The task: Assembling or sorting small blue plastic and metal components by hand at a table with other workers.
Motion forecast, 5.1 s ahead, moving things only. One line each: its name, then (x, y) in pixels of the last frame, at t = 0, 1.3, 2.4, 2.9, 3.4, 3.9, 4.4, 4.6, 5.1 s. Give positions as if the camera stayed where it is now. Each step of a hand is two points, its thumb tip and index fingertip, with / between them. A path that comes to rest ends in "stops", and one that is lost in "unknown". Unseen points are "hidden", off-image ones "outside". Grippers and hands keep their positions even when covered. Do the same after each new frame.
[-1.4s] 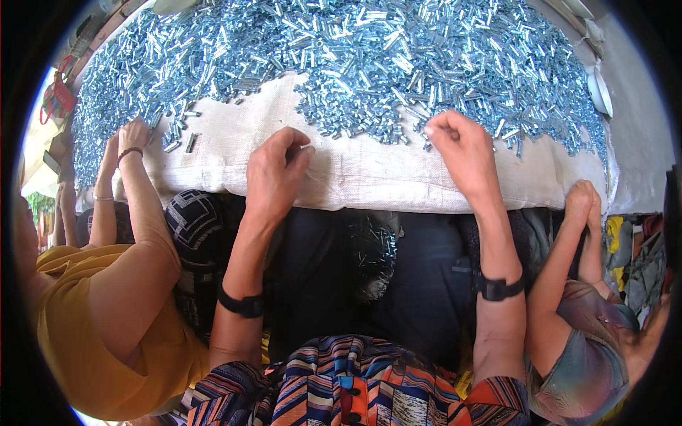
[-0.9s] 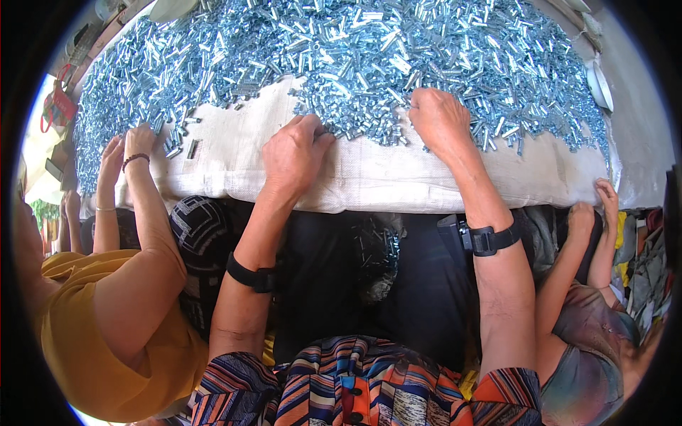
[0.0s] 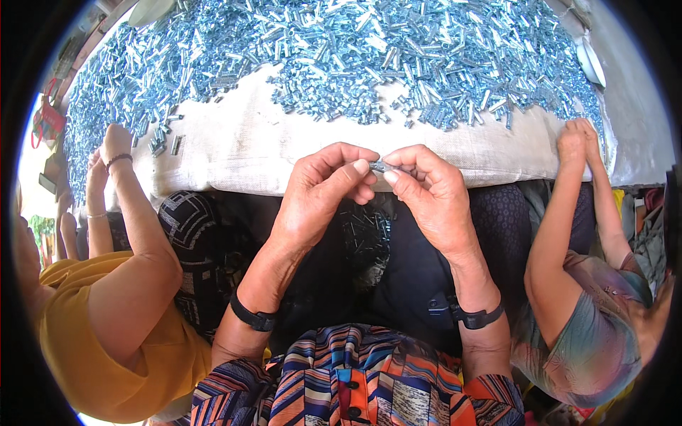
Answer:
blue metal sleeve: (383, 167) (384, 191) hidden hidden hidden hidden hidden hidden hidden
small metal cone nut: (372, 165) (378, 188) hidden hidden hidden hidden hidden hidden hidden
blue metal sleeve: hidden hidden hidden (415, 101) (416, 148) (408, 166) (400, 181) (397, 184) (401, 225)
small metal cone nut: hidden hidden hidden hidden (325, 119) (351, 143) (387, 179) (386, 182) hidden
left hand: (360, 162)/(374, 158) (371, 184)/(371, 189) (336, 119)/(319, 120) (334, 125)/(318, 121) (331, 126)/(318, 120) (343, 139)/(343, 138) (378, 173)/(382, 172) (377, 177)/(380, 177) (395, 227)/(387, 206)
right hand: (391, 174)/(388, 168) (391, 196)/(391, 194) (432, 90)/(437, 87) (418, 101)/(424, 95) (424, 152)/(421, 147) (420, 171)/(418, 163) (416, 184)/(414, 177) (417, 185)/(414, 180) (418, 215)/(412, 214)

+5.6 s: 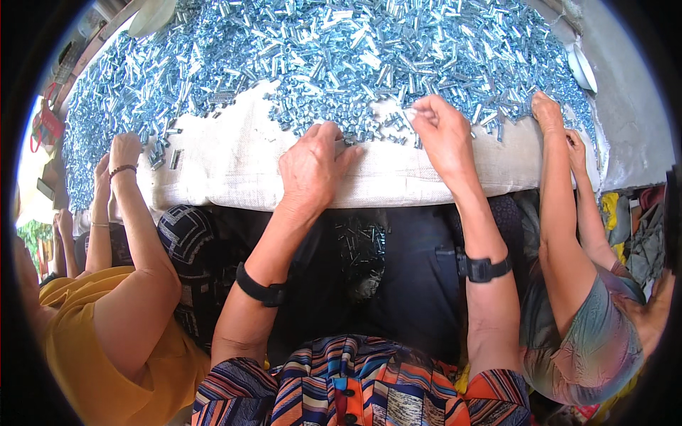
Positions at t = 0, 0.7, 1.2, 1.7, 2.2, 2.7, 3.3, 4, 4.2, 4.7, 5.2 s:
blue metal sleeve: (411, 114) (404, 139) (395, 187) (392, 214) hidden hidden hidden hidden hidden hidden hidden
small metal cone nut: hidden (349, 155) (383, 186) (386, 214) hidden hidden hidden hidden hidden hidden hidden
blue metal sleeve: hidden hidden (405, 149) (405, 149) (405, 141) (421, 148) (409, 193) (404, 200) (401, 202) (401, 204) (395, 227)
small metal cone nut: hidden hidden hidden hidden hidden (384, 132) (397, 186) (393, 195) (390, 198) (391, 199) (384, 228)
left hand: (354, 149)/(334, 142) (343, 157)/(345, 151) (371, 183)/(374, 182) (383, 214)/(380, 206) (379, 146)/(386, 134) (379, 138)/(373, 137) (388, 179)/(391, 181) (385, 188)/(385, 192) (380, 189)/(384, 194) (381, 191)/(384, 194) (387, 215)/(383, 206)
right hand: (412, 116)/(417, 108) (420, 132)/(417, 125) (415, 186)/(413, 181) (409, 210)/(404, 216) (402, 149)/(419, 143) (414, 161)/(423, 141) (418, 203)/(411, 193) (410, 208)/(410, 199) (411, 209)/(407, 204) (411, 211)/(407, 204) (407, 229)/(398, 224)

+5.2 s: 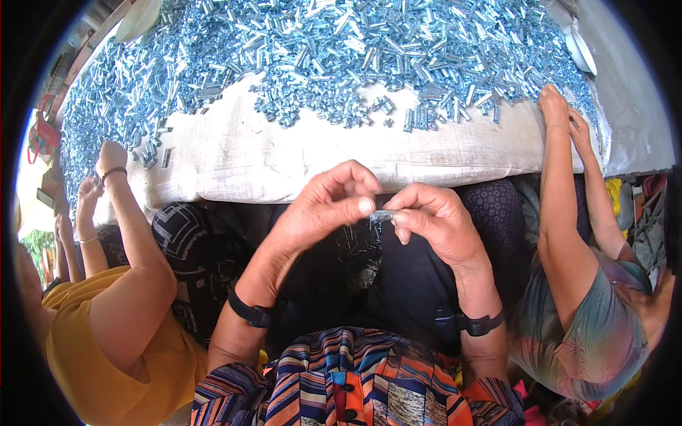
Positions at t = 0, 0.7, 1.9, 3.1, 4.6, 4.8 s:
blue metal sleeve: hidden (412, 116) (395, 172) (390, 181) (382, 186) (382, 184)
left hand: (375, 202)/(372, 194) (371, 120)/(364, 114) (367, 166)/(374, 161) (364, 175)/(370, 170) stops
right hand: (398, 217)/(389, 212) (413, 123)/(416, 110) (414, 178)/(415, 171) (404, 189)/(410, 184) (389, 193)/(384, 187) (389, 194)/(387, 191)

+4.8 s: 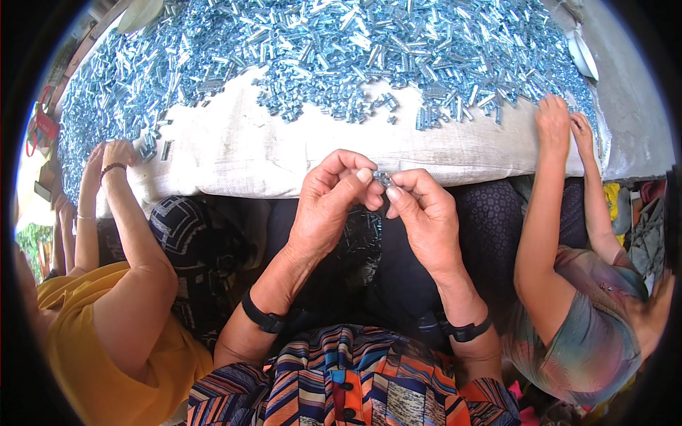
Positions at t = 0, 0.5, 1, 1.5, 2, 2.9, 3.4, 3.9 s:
blue metal sleeve: (386, 180) (388, 182) (383, 196) (383, 197) (385, 204) hidden hidden hidden
small metal cone nut: (377, 175) (374, 190) (366, 206) (370, 195) (376, 200) hidden hidden hidden
blue metal sleeve: hidden hidden hidden hidden hidden (429, 115) (438, 112) (433, 134)
left hand: (365, 171)/(371, 169) (365, 184)/(373, 183) (358, 194)/(367, 198) (356, 189)/(366, 188) (363, 195)/(366, 197) (251, 325)/(280, 402) outside/(431, 423) (379, 413)/(398, 377)
right hand: (392, 191)/(390, 187) (396, 190)/(393, 183) (392, 201)/(391, 192) (395, 202)/(393, 198) (396, 211)/(396, 206) (444, 123)/(443, 115) (434, 120)/(434, 108) (448, 134)/(447, 128)

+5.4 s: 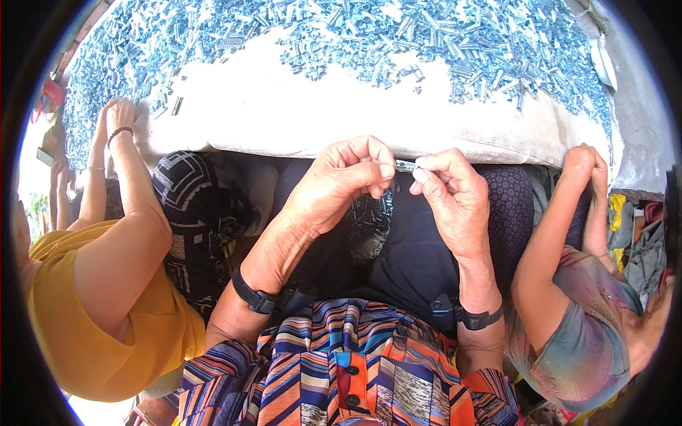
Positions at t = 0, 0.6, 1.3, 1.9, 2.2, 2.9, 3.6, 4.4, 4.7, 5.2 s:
blue metal sleeve: (406, 166) (429, 152) (461, 152) (449, 158) (439, 162) (421, 161) (415, 168) (414, 177) (414, 181) (415, 189)
small metal cone nut: hidden hidden hidden (429, 159) (429, 156) (410, 156) (400, 172) (404, 174) (405, 177) (404, 186)
left hand: (384, 172)/(389, 171) (399, 117)/(397, 122) (400, 101)/(396, 95) (418, 154)/(427, 153) (416, 151)/(423, 151) (403, 152)/(407, 152) (392, 160)/(400, 163) (391, 163)/(399, 166) (397, 167)/(400, 170) (397, 177)/(402, 177)
right hand: (418, 172)/(423, 172) (442, 158)/(441, 161) (474, 157)/(473, 158) (467, 162)/(457, 158) (460, 163)/(447, 161) (435, 174)/(424, 164) (430, 173)/(421, 171) (427, 181)/(418, 183) unknown

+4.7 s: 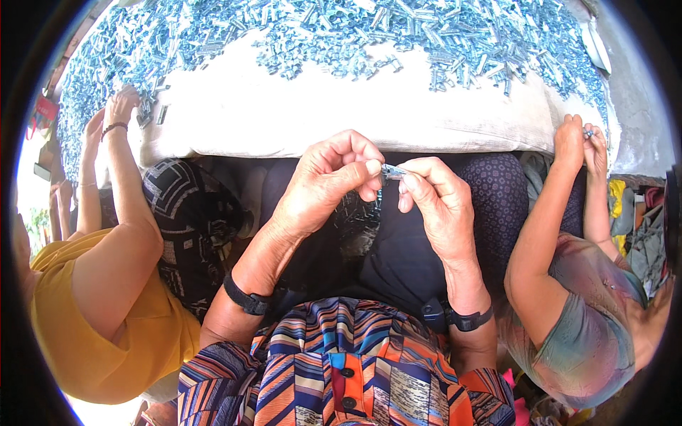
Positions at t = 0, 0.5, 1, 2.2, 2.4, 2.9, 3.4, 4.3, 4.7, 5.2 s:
blue metal sleeve: (395, 173) (395, 182) (398, 205) (375, 173) hidden hidden hidden hidden hidden hidden
small metal cone nut: (384, 169) (383, 179) (388, 204) (366, 167) hidden hidden hidden hidden hidden hidden
blue metal sleeve: hidden hidden hidden hidden hidden (423, 75) (416, 82) (369, 122) (363, 128) (362, 151)
small metal cone nut: hidden hidden hidden hidden hidden hidden hidden (350, 123) (348, 126) (352, 151)
left hand: (374, 159)/(379, 162) (375, 170)/(380, 170) (379, 204)/(384, 198) (359, 163)/(364, 164) (367, 180)/(359, 166) (317, 82)/(310, 74) (332, 81)/(323, 76) (338, 117)/(348, 116) (337, 120)/(344, 123) (341, 142)/(349, 144)

